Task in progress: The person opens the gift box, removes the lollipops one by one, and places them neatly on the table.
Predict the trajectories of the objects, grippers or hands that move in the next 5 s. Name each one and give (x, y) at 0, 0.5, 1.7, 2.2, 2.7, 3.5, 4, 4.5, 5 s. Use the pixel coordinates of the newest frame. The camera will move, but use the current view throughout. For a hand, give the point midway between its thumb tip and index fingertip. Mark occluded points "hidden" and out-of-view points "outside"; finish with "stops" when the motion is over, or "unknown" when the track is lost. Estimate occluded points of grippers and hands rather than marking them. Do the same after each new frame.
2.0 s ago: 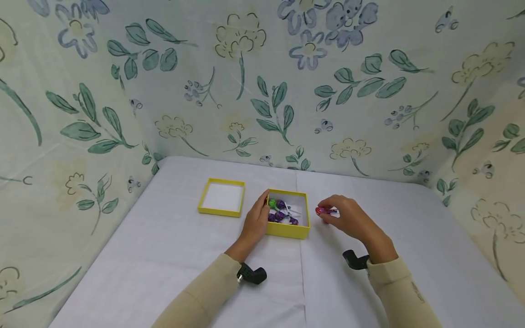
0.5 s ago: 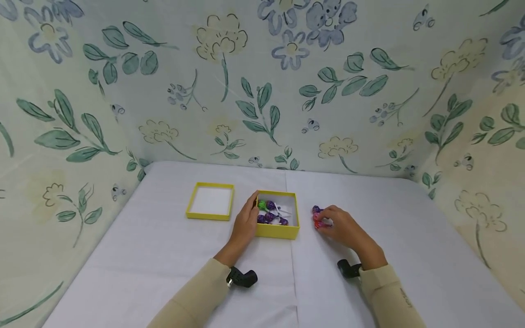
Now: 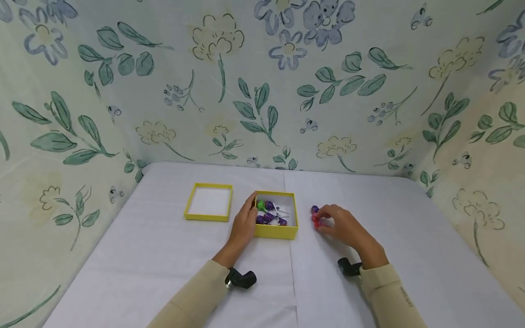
right hand: (321, 225) (321, 221) (310, 222) (308, 223) (290, 217) (282, 225) (282, 227) (282, 227) (280, 223)

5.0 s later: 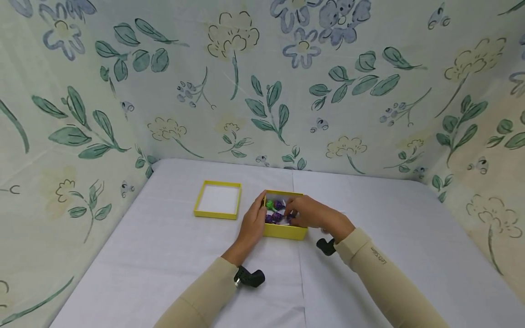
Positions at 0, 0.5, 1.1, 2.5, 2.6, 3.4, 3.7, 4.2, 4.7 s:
purple lollipop: (292, 215) (290, 209) (309, 198) (330, 234) stops
right hand: (290, 222) (291, 213) (309, 203) (333, 236) (334, 235) (317, 217) (302, 213) (284, 211) (278, 215)

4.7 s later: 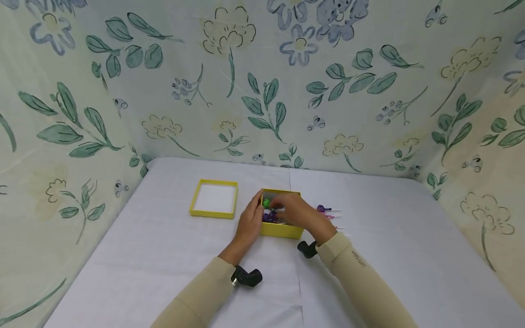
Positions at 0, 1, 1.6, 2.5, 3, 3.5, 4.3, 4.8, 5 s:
purple lollipop: (273, 216) (277, 210) (288, 209) (326, 236) (331, 241) stops
right hand: (276, 214) (275, 214) (291, 212) (328, 240) (332, 247) (333, 246) (323, 233) (301, 225) (294, 223)

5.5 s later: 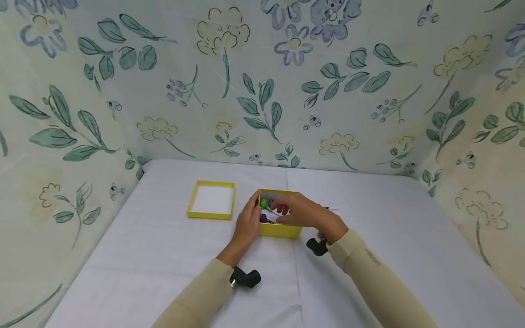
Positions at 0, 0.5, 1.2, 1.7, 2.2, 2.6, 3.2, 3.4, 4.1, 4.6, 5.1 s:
purple lollipop: (263, 218) (264, 216) (266, 212) (266, 210) (266, 206) (267, 205) (273, 195) (287, 195) (335, 219) (342, 230) (346, 234)
right hand: (278, 218) (268, 218) (268, 215) (267, 213) (267, 212) (270, 208) (277, 195) (289, 197) (338, 223) (347, 233) (350, 238)

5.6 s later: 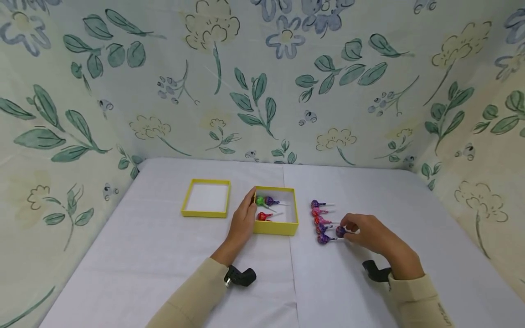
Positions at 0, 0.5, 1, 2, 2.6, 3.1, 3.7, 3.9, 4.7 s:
red lollipop: (262, 216) (262, 216) (262, 216) (261, 215) (267, 209) (280, 204) (307, 208) (320, 208) (340, 216)
right hand: (347, 235) (325, 228) (286, 219) (262, 217) (268, 212) (280, 209) (310, 211) (323, 211) (342, 219)

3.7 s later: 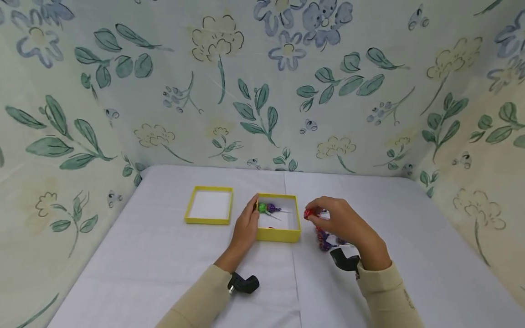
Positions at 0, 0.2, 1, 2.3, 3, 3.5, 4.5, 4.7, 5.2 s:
red lollipop: (308, 214) (321, 214) (341, 222) (341, 227) hidden hidden hidden hidden hidden
right hand: (311, 217) (325, 217) (343, 225) (341, 225) (328, 220) (317, 224) (278, 228) (275, 228) (272, 230)

